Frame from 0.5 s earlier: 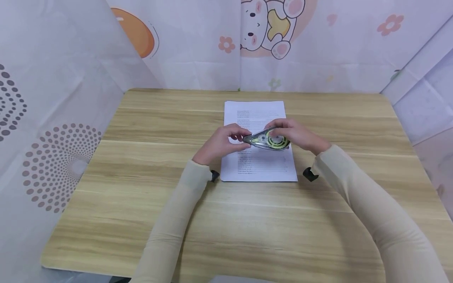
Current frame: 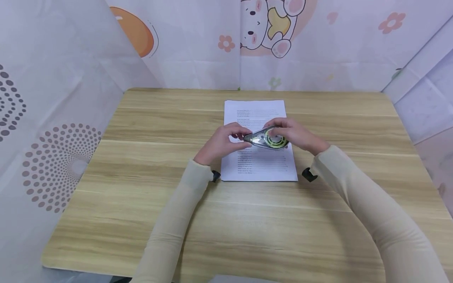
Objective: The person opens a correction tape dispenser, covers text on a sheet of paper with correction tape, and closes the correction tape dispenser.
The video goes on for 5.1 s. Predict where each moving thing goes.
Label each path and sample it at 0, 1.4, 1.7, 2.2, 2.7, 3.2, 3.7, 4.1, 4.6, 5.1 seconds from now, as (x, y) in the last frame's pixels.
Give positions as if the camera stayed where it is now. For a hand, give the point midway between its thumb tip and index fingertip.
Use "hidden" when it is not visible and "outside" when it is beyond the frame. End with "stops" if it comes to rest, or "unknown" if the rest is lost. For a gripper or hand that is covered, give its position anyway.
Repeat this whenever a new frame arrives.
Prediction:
green and gray correction tape dispenser: (268, 138) (267, 140) (267, 139) (278, 134) (282, 131) (282, 131) (289, 127) (295, 125) (302, 122) (310, 120)
left hand: (250, 141) (250, 141) (249, 140) (242, 145) (238, 150) stops
right hand: (266, 131) (265, 132) (265, 131) (277, 125) (283, 122) (283, 122) (291, 117) (298, 115) (307, 114) (316, 112)

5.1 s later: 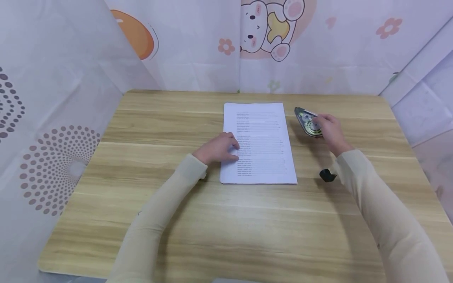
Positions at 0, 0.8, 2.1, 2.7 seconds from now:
green and gray correction tape dispenser: (309, 123) (319, 124) stops
right hand: (314, 115) (324, 118) (330, 120) (331, 122)

